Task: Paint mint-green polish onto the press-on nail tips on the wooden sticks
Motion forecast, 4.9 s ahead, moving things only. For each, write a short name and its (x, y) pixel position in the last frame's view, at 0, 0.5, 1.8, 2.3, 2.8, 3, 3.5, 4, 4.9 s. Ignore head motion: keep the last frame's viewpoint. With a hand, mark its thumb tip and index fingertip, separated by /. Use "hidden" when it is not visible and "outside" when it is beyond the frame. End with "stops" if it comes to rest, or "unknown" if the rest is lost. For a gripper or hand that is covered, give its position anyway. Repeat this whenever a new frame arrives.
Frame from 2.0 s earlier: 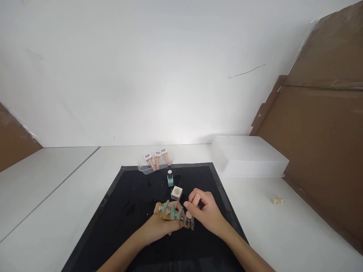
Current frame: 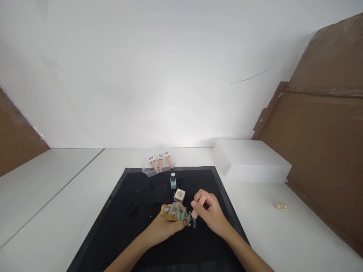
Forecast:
pink-handled nail polish brush: (199, 207) (197, 207) (199, 202) (198, 206) (198, 203) (198, 208) (200, 203) (198, 205) (201, 198)
left hand: (187, 221)/(183, 222) (186, 222)/(183, 222) (186, 227)/(186, 224) (187, 228)/(187, 224) (188, 228)/(187, 225) (188, 227)/(187, 224) (189, 229)/(187, 225) (189, 230)/(187, 226) (186, 221)/(185, 215)
right hand: (192, 198)/(202, 213) (191, 198)/(202, 213) (192, 194)/(203, 208) (190, 198)/(200, 211) (192, 194)/(203, 208) (189, 200)/(200, 212) (193, 193)/(204, 208) (191, 197)/(201, 209) (196, 186)/(205, 200)

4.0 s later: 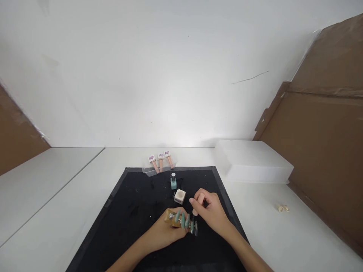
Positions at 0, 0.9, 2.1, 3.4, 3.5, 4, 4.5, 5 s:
wooden stand with green nail tips: (181, 221) (177, 213) (177, 209) (175, 208) (175, 208) (174, 208) (176, 209) (176, 210)
pink-handled nail polish brush: (198, 206) (202, 198) (205, 195) (199, 197) (199, 197) (201, 197) (199, 196) (198, 196)
left hand: (189, 231)/(187, 227) (186, 222)/(185, 216) (186, 216)/(186, 212) stops
right hand: (191, 197)/(202, 210) (197, 187)/(205, 201) (200, 185)/(208, 199) (197, 189)/(197, 197) (197, 188)/(197, 197) (200, 186)/(199, 196) (197, 188)/(197, 197) (195, 187)/(197, 196)

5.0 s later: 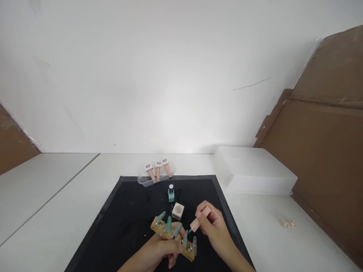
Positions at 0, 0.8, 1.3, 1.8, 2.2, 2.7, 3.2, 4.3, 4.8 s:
pink-handled nail polish brush: (199, 221) (200, 224) (200, 229) (200, 220) (200, 231) (202, 217) (200, 228) (198, 227) (200, 220)
left hand: (183, 248)/(183, 240) (184, 250)/(184, 241) (186, 252)/(185, 243) (186, 251)/(184, 242) (186, 251)/(185, 243) (185, 257)/(184, 247) (187, 250)/(185, 242) (184, 251)/(185, 241) (184, 251)/(184, 241)
right hand: (196, 209)/(198, 218) (194, 213)/(199, 224) (195, 217)/(199, 227) (195, 209)/(200, 222) (193, 219)/(197, 229) (197, 205)/(201, 218) (193, 217)/(198, 227) (190, 218)/(196, 228) (195, 207)/(199, 220)

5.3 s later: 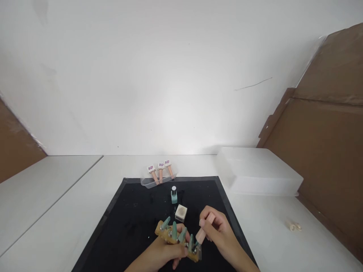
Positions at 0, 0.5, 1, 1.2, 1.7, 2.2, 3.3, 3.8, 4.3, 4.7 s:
wooden stand with green nail tips: (178, 240) (179, 241) (179, 242) (179, 241) (179, 242) (180, 241) (182, 243) (182, 244) stops
pink-handled nail polish brush: (204, 230) (204, 229) (207, 223) (206, 228) (205, 221) (205, 229) (201, 229) (205, 224) (205, 217) (202, 225)
right hand: (199, 217)/(203, 228) (197, 218)/(202, 229) (202, 210)/(205, 221) (201, 215)/(205, 226) (200, 209)/(204, 220) (198, 216)/(203, 229) (193, 217)/(201, 230) (198, 210)/(207, 226) (200, 206)/(208, 222) (195, 214)/(202, 229)

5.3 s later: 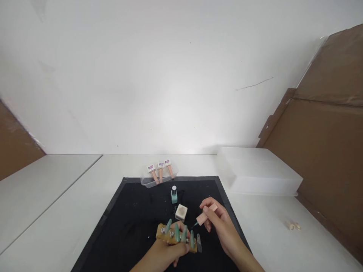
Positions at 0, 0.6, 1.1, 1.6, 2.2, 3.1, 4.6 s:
wooden stand with green nail tips: (179, 237) (177, 236) (177, 236) (177, 237) (177, 240) (178, 240) (185, 248)
pink-handled nail polish brush: (205, 215) (206, 217) (204, 223) (203, 222) (202, 221) (203, 222) (207, 211)
left hand: (191, 248)/(188, 241) (187, 246)/(186, 239) (184, 245)/(187, 237) (183, 246)/(186, 238) (182, 249)/(185, 242) (183, 251)/(186, 245) outside/(188, 247)
right hand: (204, 204)/(202, 211) (206, 213)/(205, 215) (203, 221)/(203, 222) (203, 223)/(202, 223) (203, 220)/(202, 221) (202, 217)/(202, 221) (207, 205)/(207, 208)

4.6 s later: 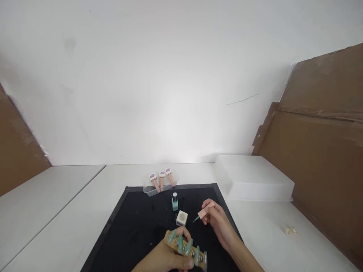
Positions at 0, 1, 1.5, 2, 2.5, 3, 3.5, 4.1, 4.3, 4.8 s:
pink-handled nail polish brush: (205, 212) (207, 210) (208, 210) (208, 210) (208, 209) (207, 209) (205, 207) (204, 208) (202, 213) (194, 227)
white cube-shaped nail polish bottle: (181, 218) (181, 218) (181, 218) (181, 218) (181, 218) (181, 220) (182, 219) (176, 210) (171, 206) (170, 206)
left hand: (198, 262)/(189, 244) (182, 259)/(177, 246) (172, 267)/(170, 245) (170, 265)/(172, 248) (172, 223)/(180, 213) (172, 221)/(186, 216) (175, 221)/(185, 215) (174, 210)/(174, 204) (167, 203)/(169, 198) (165, 203)/(171, 199)
right hand: (204, 206)/(204, 209) (207, 207)/(207, 208) (208, 206)/(207, 208) (207, 205)/(207, 207) (207, 204)/(207, 206) (207, 203)/(206, 205) (206, 201)/(205, 204) (204, 202)/(203, 206) (203, 211)/(200, 212) (196, 237)/(186, 226)

